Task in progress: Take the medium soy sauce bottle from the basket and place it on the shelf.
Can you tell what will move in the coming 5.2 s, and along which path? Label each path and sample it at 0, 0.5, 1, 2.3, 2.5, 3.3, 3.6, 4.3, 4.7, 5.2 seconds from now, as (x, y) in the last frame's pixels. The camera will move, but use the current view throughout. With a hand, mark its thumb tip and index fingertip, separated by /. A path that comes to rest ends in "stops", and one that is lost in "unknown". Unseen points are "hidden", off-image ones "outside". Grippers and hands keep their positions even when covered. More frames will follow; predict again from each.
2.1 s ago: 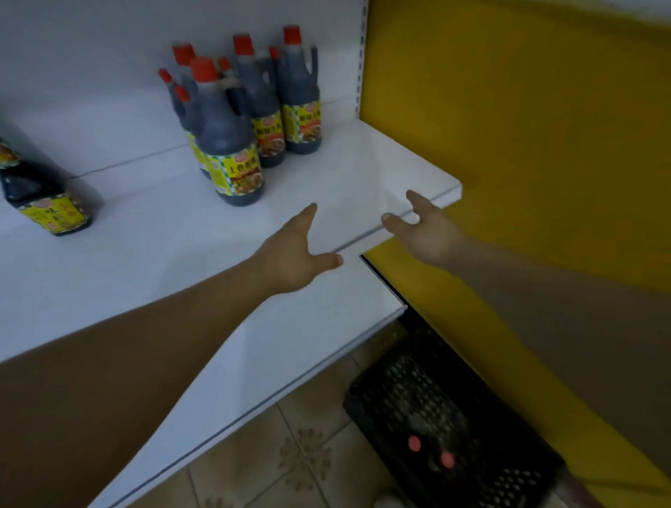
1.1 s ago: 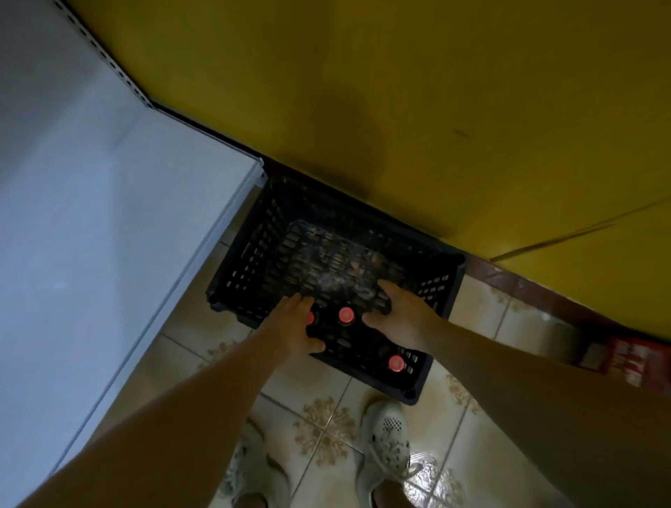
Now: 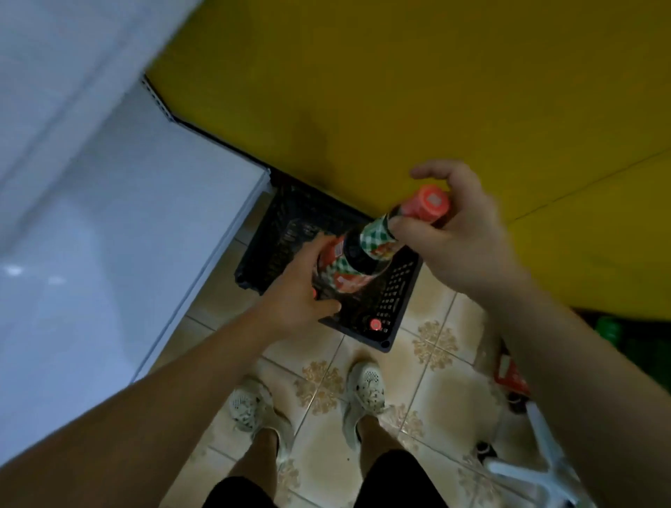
large soy sauce bottle with red cap: (367, 247) hidden hidden hidden hidden outside outside hidden hidden hidden

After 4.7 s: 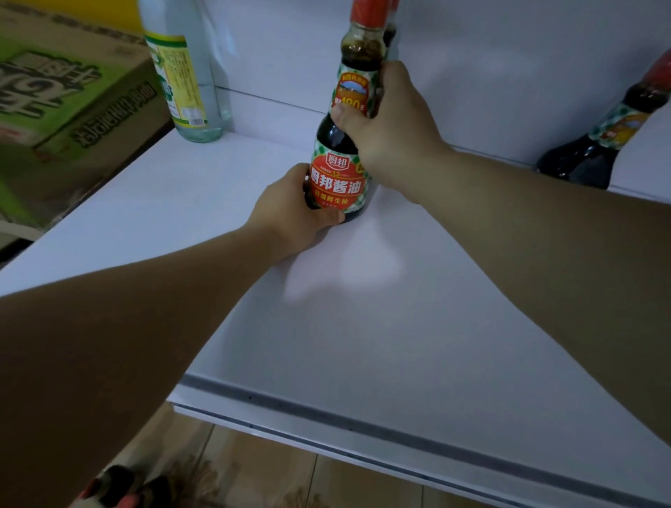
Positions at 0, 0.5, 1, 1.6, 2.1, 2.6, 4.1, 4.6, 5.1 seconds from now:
left hand: (343, 210)/(321, 171) (344, 235)/(296, 173) outside outside outside outside unknown
right hand: (335, 102)/(359, 71) (383, 111)/(424, 96) outside unknown

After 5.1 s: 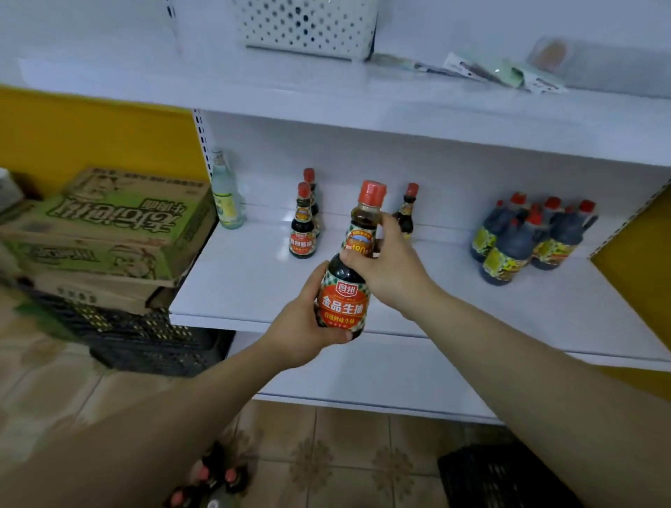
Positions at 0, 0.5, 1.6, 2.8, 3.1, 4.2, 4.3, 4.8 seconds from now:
medium soy sauce bottle with red cap: (352, 267) (335, 247) (333, 216) (334, 210) (333, 210) stops
left hand: (357, 336)/(337, 261) (334, 293)/(315, 251) (322, 288)/(313, 269) (315, 245)/(293, 222) (311, 246)/(291, 225) (355, 309)/(347, 270) (388, 328)/(384, 287) outside/(565, 474)
right hand: (339, 250)/(364, 209) (328, 245)/(337, 216) (328, 212)/(336, 198) (328, 208)/(335, 197) (328, 208)/(333, 198) (384, 254)/(399, 244) (415, 272)/(436, 262) (582, 479)/(601, 472)

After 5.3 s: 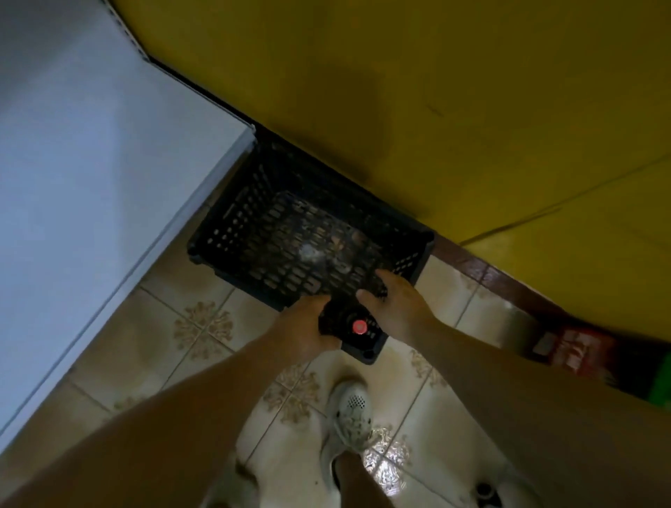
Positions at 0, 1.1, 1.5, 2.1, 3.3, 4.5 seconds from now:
large soy sauce bottle with red cap: (356, 328) (344, 307) (263, 169) hidden hidden hidden
left hand: (342, 336)/(335, 298) (327, 339)/(329, 279) (253, 427)/(225, 152) unknown
right hand: (355, 287)/(376, 267) (355, 304)/(360, 281) unknown

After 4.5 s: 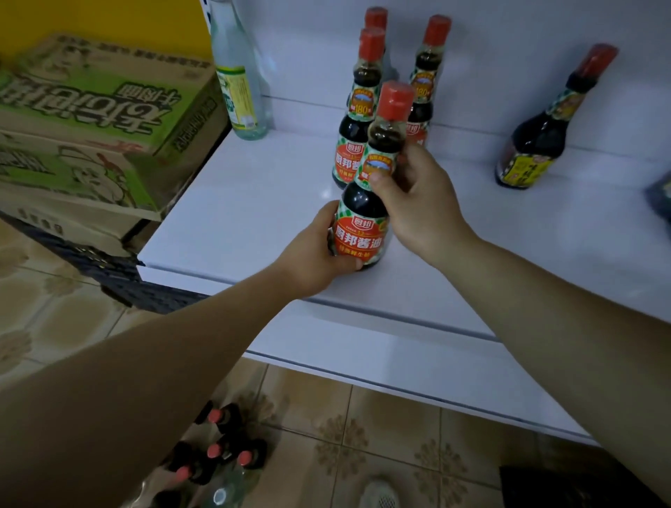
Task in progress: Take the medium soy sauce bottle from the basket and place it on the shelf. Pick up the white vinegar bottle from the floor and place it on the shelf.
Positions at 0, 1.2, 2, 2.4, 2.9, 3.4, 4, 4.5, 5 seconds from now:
large soy sauce bottle with red cap: (370, 189) (353, 151) (348, 158) stops
clear white vinegar bottle with yellow label: hidden hidden (217, 505) (217, 505) (217, 505) (217, 505) (200, 504) (180, 476) (191, 471)
left hand: (362, 263)/(349, 206) (355, 218)/(342, 171) (258, 347)/(244, 282) (199, 501)/(183, 431) outside outside outside/(184, 496) outside outside
right hand: (370, 170)/(373, 141) (345, 147)/(363, 113) (312, 236)/(336, 194) (197, 402)/(215, 347) outside/(172, 492) outside/(188, 507) outside (133, 507)/(132, 505) (154, 494)/(143, 496)

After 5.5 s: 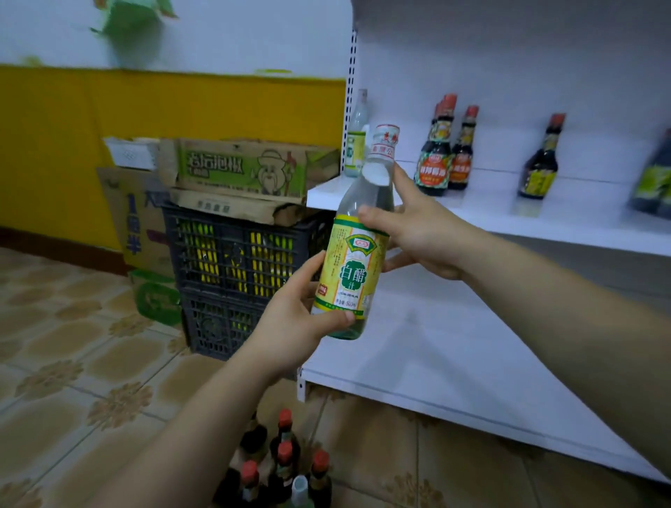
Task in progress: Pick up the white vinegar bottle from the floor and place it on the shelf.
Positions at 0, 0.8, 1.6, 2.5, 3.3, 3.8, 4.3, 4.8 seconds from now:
clear white vinegar bottle with yellow label: (359, 239) (385, 132) (378, 138) stops
left hand: (352, 320)/(330, 251) (380, 197)/(359, 146) (359, 190)/(351, 182) (359, 183)/(354, 177) (359, 185)/(355, 177) (359, 185)/(355, 176) (362, 184)/(355, 178) (359, 191)/(351, 182)
right hand: (353, 210)/(366, 159) (378, 125)/(407, 71) (367, 142)/(394, 108) (370, 143)/(394, 119) (357, 153)/(391, 123) (359, 152)/(393, 122) (363, 159)/(387, 121) (362, 152)/(386, 115)

